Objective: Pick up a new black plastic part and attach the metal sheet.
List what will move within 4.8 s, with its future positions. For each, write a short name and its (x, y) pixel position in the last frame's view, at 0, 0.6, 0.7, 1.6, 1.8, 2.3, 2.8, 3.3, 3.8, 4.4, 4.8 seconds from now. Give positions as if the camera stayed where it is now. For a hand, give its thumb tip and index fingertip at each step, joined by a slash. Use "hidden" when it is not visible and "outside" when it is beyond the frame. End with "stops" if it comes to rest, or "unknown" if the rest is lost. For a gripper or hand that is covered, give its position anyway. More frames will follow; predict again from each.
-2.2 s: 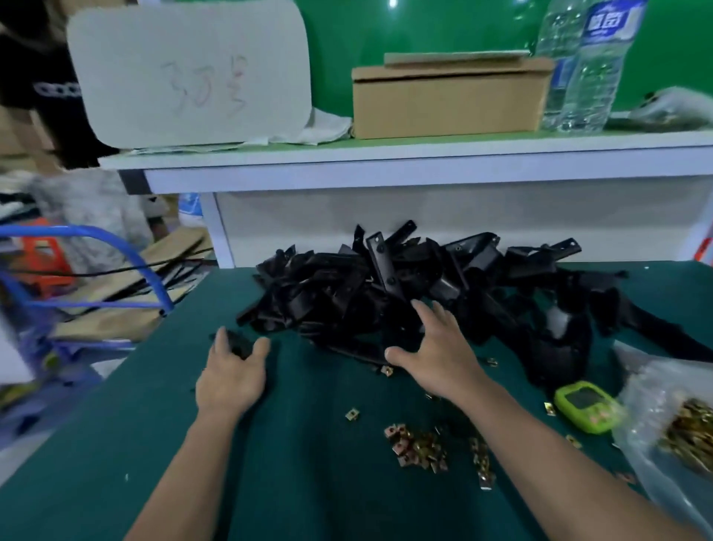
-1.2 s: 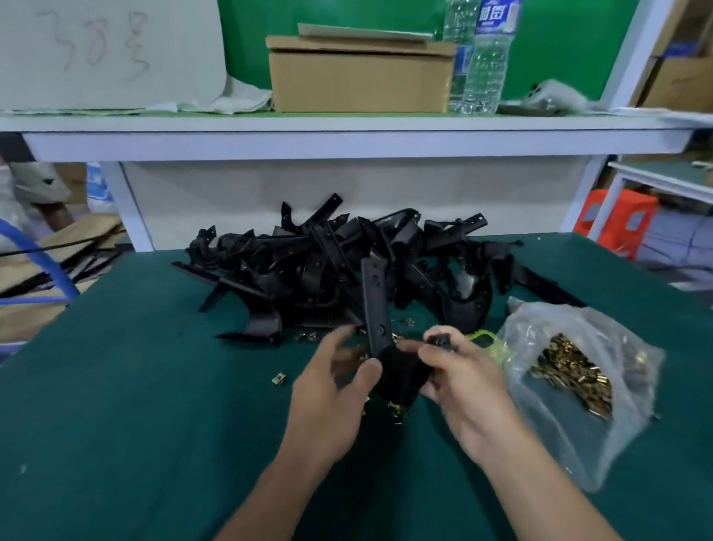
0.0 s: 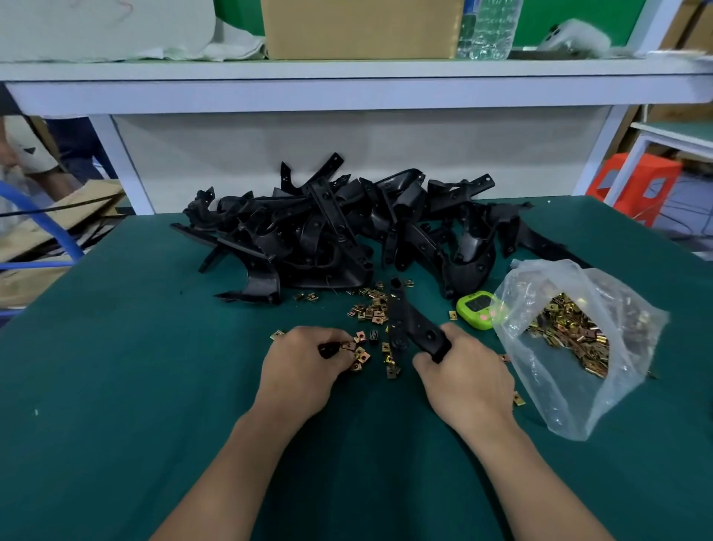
black angled plastic part: (414, 325) (405, 321) (405, 320) (404, 323) (410, 320) (406, 325) (404, 326) (404, 325) (393, 330) (398, 329) (400, 333)
small brass metal clip: (348, 347) (338, 327) (333, 321) (335, 326) (339, 313) (334, 323) (341, 325) (347, 327) (354, 329) stops
left hand: (350, 348)/(354, 338) (333, 328)/(346, 317) (321, 324)/(343, 322) (338, 328)/(348, 329) (336, 312)/(348, 305) (338, 325)/(352, 345) (350, 335)/(362, 328) (345, 322)/(365, 337) (358, 329)/(366, 336) (348, 326)/(357, 325) (353, 327)/(359, 322)
right hand: (423, 348)/(435, 351) (411, 345)/(421, 346) (411, 345)/(420, 347) (411, 351)/(415, 345) (414, 348)/(418, 341) (412, 351)/(418, 347) (410, 352)/(417, 349) (410, 351)/(421, 351) (407, 357)/(416, 349) (418, 356)/(429, 349) (421, 359)/(424, 351)

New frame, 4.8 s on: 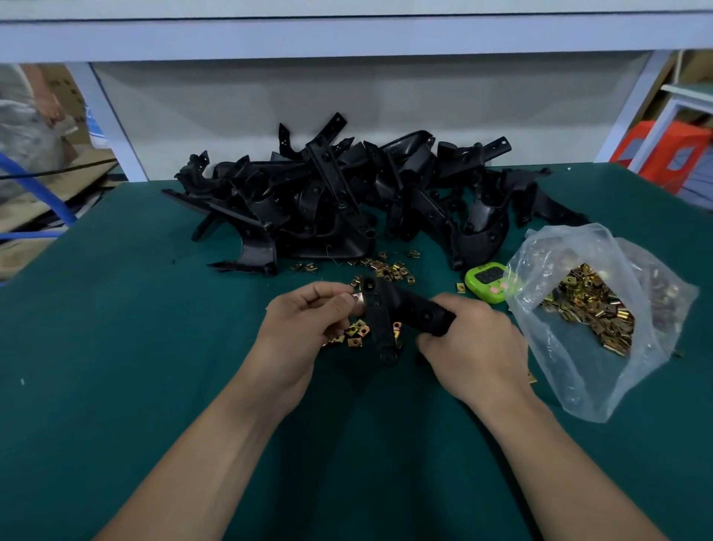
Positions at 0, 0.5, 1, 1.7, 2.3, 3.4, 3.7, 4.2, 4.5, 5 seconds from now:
black angled plastic part: (403, 306) (400, 307) (398, 311) (391, 307) (412, 293) (408, 299) stops
small brass metal clip: (359, 299) (358, 311) (366, 315) (351, 300) (388, 264) (379, 271) stops
left hand: (353, 298)/(358, 292) (357, 311)/(355, 285) (360, 313)/(359, 275) (367, 295)/(363, 324) (337, 321)/(339, 310) (349, 321)/(355, 318) (343, 325)/(355, 319) (336, 303)/(339, 331) (341, 297)/(346, 323) (343, 314)/(357, 305)
right hand: (426, 333)/(429, 325) (438, 334)/(444, 329) (441, 337)/(439, 333) (408, 335)/(413, 329) (413, 314)/(428, 320) (409, 320)/(423, 325) stops

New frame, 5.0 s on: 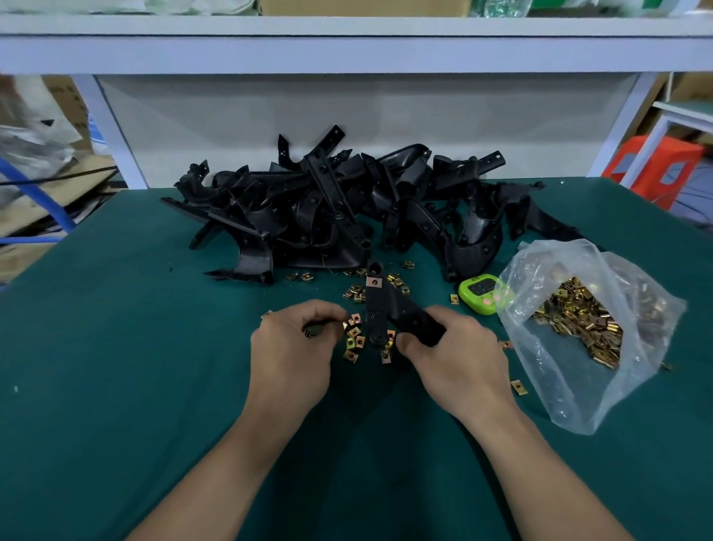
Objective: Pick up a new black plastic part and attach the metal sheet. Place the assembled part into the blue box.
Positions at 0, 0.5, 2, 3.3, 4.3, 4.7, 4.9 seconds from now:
black angled plastic part: (401, 309) (406, 306) (402, 304) (664, 375) outside stops
small brass metal clip: (373, 282) (377, 283) (366, 291) (596, 299) hidden hidden hidden
small brass metal clip: (343, 325) (359, 322) (363, 326) (554, 350) hidden hidden hidden
left hand: (337, 324)/(351, 315) (353, 324)/(360, 315) (378, 327)/(378, 344) (631, 337)/(617, 380) outside outside outside
right hand: (401, 331)/(413, 333) (406, 329)/(418, 325) (406, 331)/(425, 332) (679, 502)/(703, 462) outside outside outside

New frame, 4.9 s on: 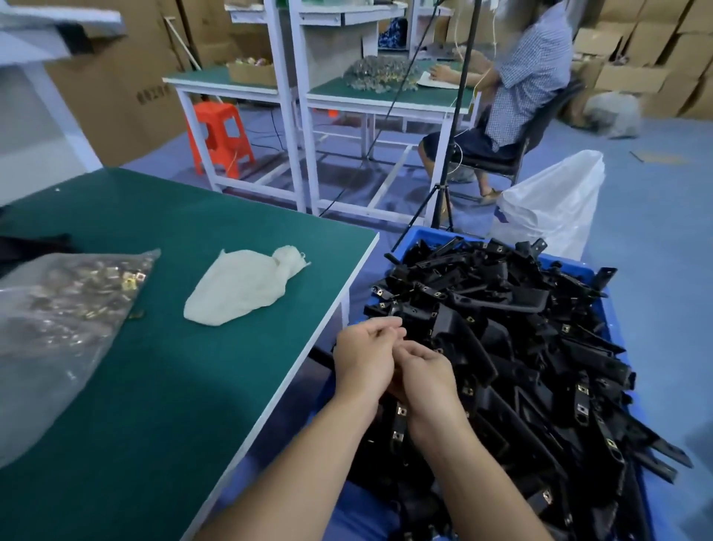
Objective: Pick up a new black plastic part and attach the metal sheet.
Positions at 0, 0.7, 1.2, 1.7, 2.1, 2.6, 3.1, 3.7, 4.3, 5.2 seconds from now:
left hand: (390, 333)/(405, 323) outside outside outside outside outside outside outside outside outside
right hand: (388, 355)/(377, 362) outside outside outside outside outside outside outside outside outside

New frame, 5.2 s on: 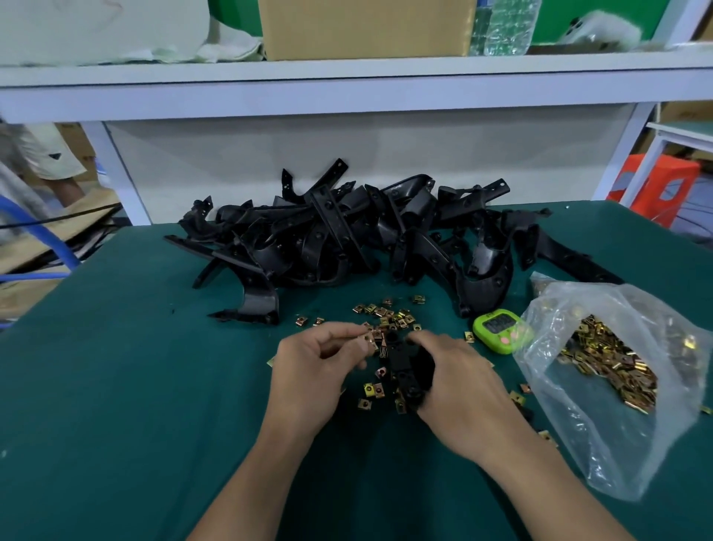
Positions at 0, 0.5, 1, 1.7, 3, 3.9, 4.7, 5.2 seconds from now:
black angled plastic part: (410, 368) (417, 369) (421, 368) (407, 374) (412, 362) (411, 362) (418, 356) (429, 335)
small brass metal clip: (370, 336) (371, 345) (378, 342) (363, 337) (382, 356) (382, 356) (394, 351) (414, 317)
left hand: (363, 340)/(369, 326) (365, 345)/(370, 337) (367, 346)/(375, 330) (365, 339)/(361, 334) (376, 360)/(380, 366) (378, 355)/(386, 365) (397, 360)/(401, 359) (371, 367)/(369, 355)
right hand: (396, 389)/(401, 349) (404, 389)/(408, 362) (412, 377)/(421, 345) (399, 385)/(409, 338) (417, 376)/(405, 329) (421, 369)/(399, 317) (423, 370)/(405, 321) (431, 347)/(434, 300)

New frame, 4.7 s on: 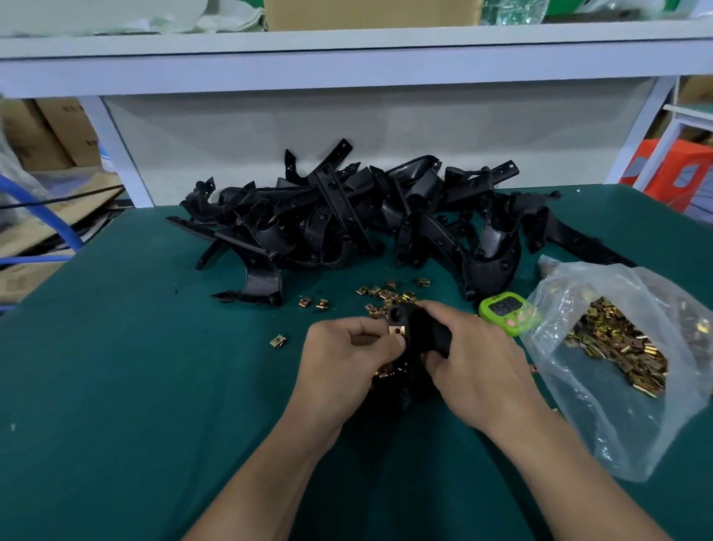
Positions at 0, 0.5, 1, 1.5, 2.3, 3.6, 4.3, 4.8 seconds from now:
black angled plastic part: (421, 337) (432, 316) (427, 319) (425, 322) (414, 333) (415, 331) (418, 327) (421, 324)
small brass metal clip: (397, 331) (417, 299) (413, 302) (409, 305) (394, 320) (395, 320) (400, 315) (405, 309)
small brass metal clip: hidden hidden hidden (361, 333) (369, 324) (365, 327) (387, 347) (390, 345)
left hand: (400, 341)/(404, 339) (374, 348)/(371, 336) (386, 348)/(396, 346) (353, 326)/(360, 314) (363, 324)/(373, 296) (366, 330)/(354, 293) (383, 355)/(392, 340) (389, 358)/(396, 340)
right hand: (426, 352)/(409, 302) (435, 329)/(439, 281) (435, 333)/(434, 286) (432, 334)/(427, 292) (424, 343)/(414, 302) (426, 343)/(417, 301) (427, 342)/(419, 302) (430, 339)/(422, 298)

